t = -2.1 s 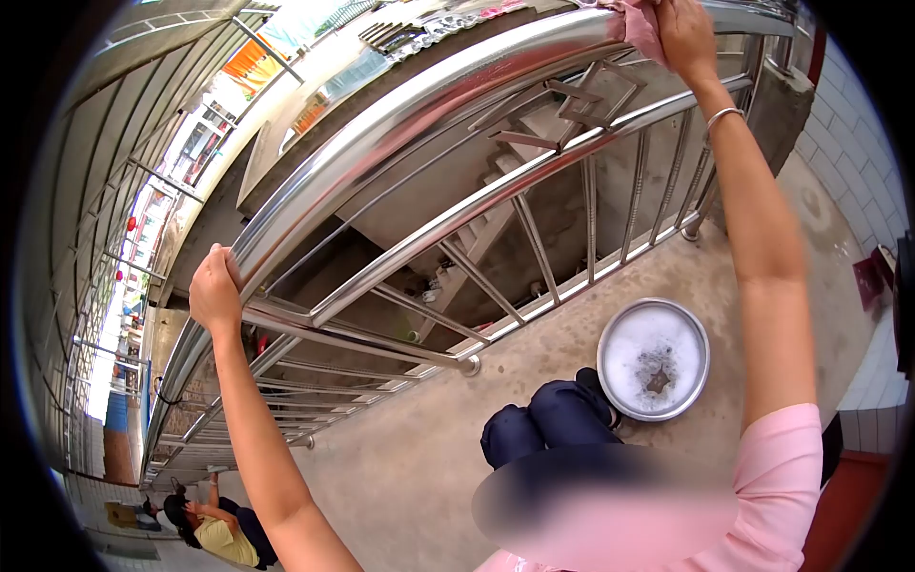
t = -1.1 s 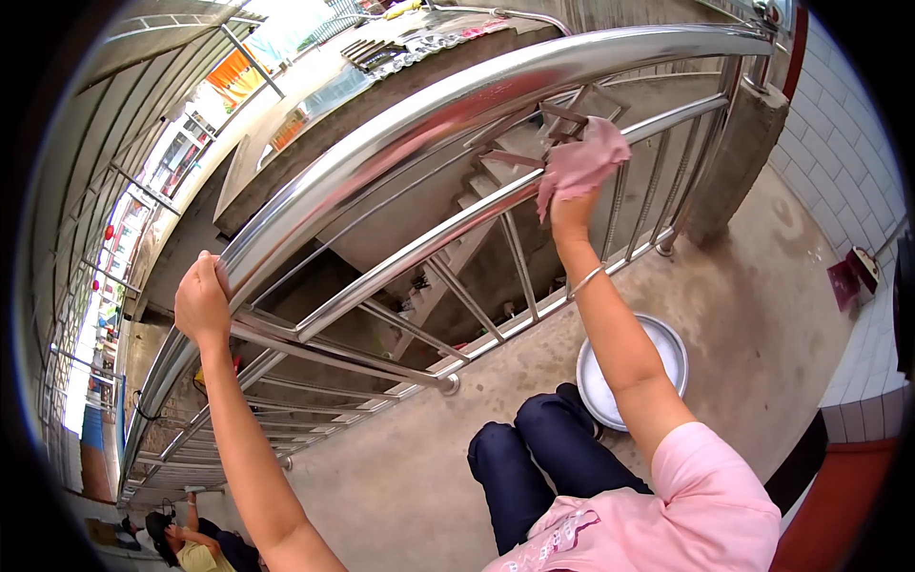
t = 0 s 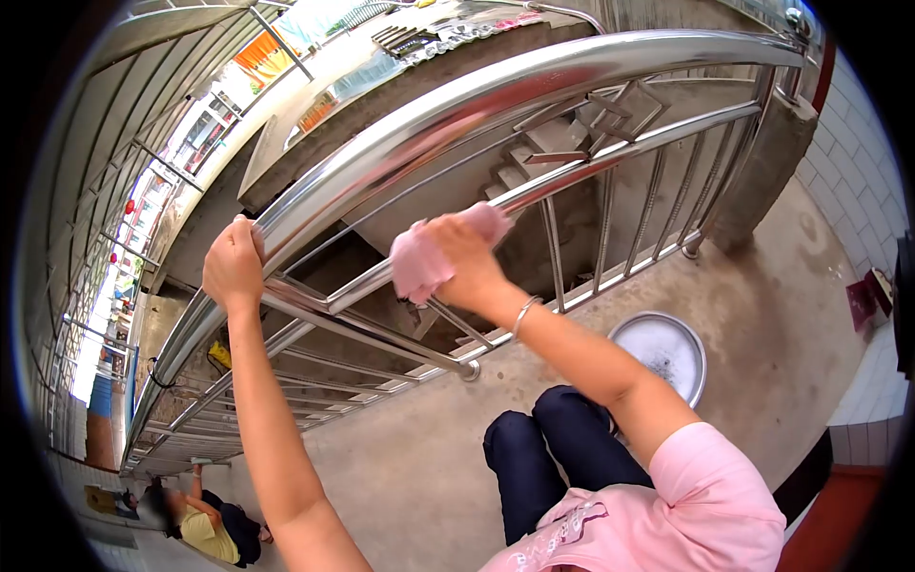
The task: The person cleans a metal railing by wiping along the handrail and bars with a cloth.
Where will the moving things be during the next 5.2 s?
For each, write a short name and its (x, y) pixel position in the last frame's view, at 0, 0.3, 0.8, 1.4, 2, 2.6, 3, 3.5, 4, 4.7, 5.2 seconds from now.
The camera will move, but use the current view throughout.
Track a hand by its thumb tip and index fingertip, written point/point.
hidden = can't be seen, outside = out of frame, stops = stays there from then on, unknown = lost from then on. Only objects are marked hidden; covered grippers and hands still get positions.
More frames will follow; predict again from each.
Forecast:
pink cleaning cloth: (436, 250) (549, 188) (560, 170) (539, 191) (402, 265) (355, 290) (445, 237) (545, 182) (546, 179) (532, 207) (643, 221)
right hand: (423, 271)/(417, 226) (523, 204)/(534, 165) (530, 176)/(552, 142) (510, 202)/(514, 177) (380, 292)/(371, 265) (354, 302)/(348, 290) (437, 253)/(429, 221) (540, 193)/(533, 157) (540, 187)/(530, 154) (516, 226)/(510, 190) (621, 238)/(620, 223)

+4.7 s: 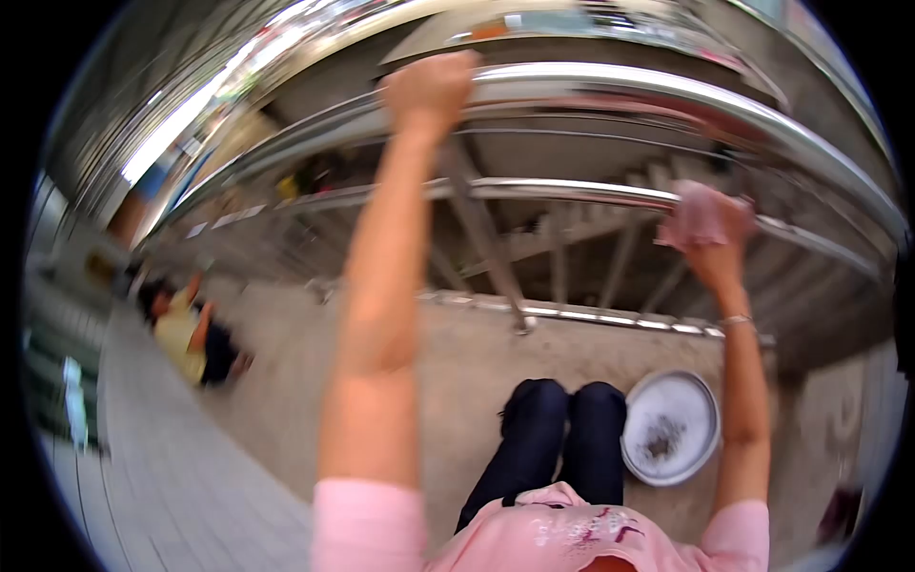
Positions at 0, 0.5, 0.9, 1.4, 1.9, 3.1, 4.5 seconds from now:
pink cleaning cloth: (699, 216) (755, 288) (707, 274) (679, 313) (696, 273) (627, 329) (595, 311)
left hand: (454, 63)/(448, 74) (446, 52)/(442, 79) (429, 63)/(427, 62) (405, 57)/(405, 60) (435, 63)/(434, 63) (439, 59)/(435, 59) (448, 55)/(447, 77)
right hand: (677, 222)/(690, 191) (733, 289)/(736, 277) (708, 260)/(706, 258) (674, 302)/(679, 298) (686, 287)/(682, 275) (631, 314)/(629, 310) (587, 312)/(587, 308)

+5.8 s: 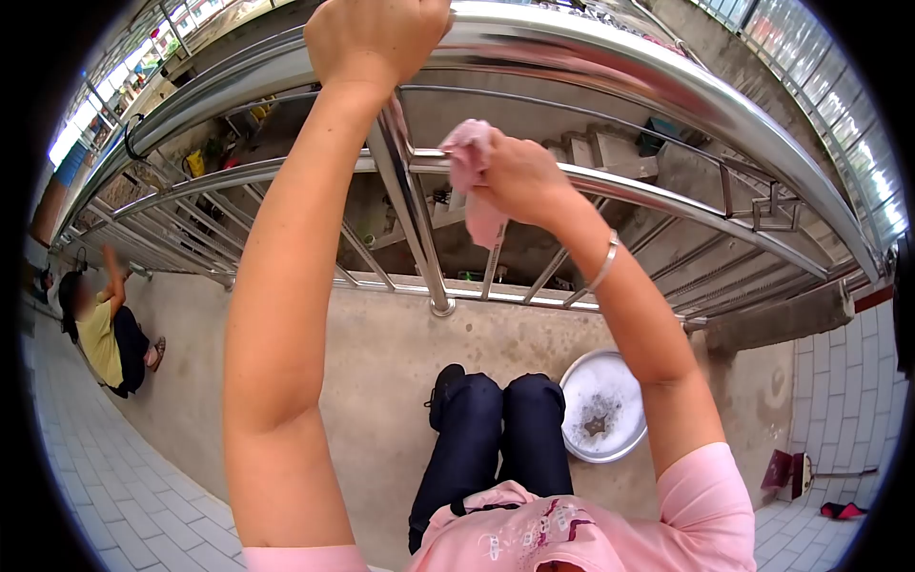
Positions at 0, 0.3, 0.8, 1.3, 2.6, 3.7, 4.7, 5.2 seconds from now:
pink cleaning cloth: (472, 169) (454, 172) (680, 237) (746, 282) (629, 103) (630, 88) (464, 55) (175, 132)
left hand: (429, 3)/(414, 11) outside/(410, 12) outside/(411, 26) outside/(402, 17) outside/(417, 15) outside/(421, 23) (607, 20)/(567, 19) (196, 99)/(176, 90)
right hand: (477, 181)/(486, 156) (466, 181)/(473, 151) (686, 241)/(682, 214) (794, 298)/(770, 269) (588, 18)/(616, 41) (765, 57)/(753, 61) (761, 76)/(757, 111) (760, 75)/(761, 112)

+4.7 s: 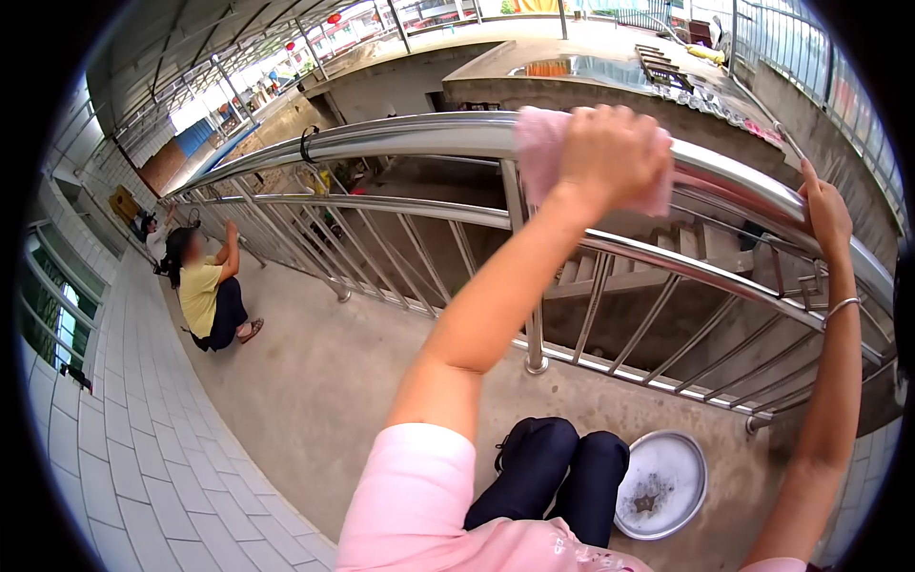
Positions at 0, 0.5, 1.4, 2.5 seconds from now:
pink cleaning cloth: (579, 157) (357, 156) (533, 262) (399, 142)
left hand: (666, 137)/(644, 136) (382, 139)/(364, 125) (505, 214)/(507, 210) (409, 107)/(407, 114)

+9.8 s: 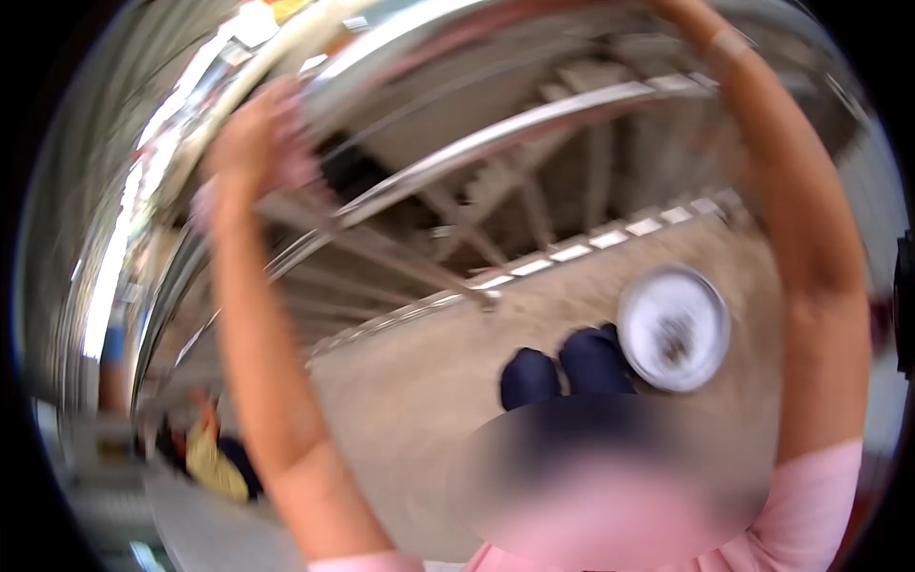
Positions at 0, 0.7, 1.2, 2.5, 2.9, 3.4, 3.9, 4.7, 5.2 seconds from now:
pink cleaning cloth: (279, 157) (271, 152) (274, 150) (268, 154) (270, 153) (266, 155) (270, 153) (284, 136) (256, 174)
left hand: (274, 91)/(287, 84) (288, 88)/(290, 102) (295, 86)/(290, 101) (284, 89)/(282, 103) (287, 90)/(283, 103) (292, 94)/(285, 109) (290, 90)/(284, 102) (287, 88)/(296, 105) (279, 127)/(259, 122)

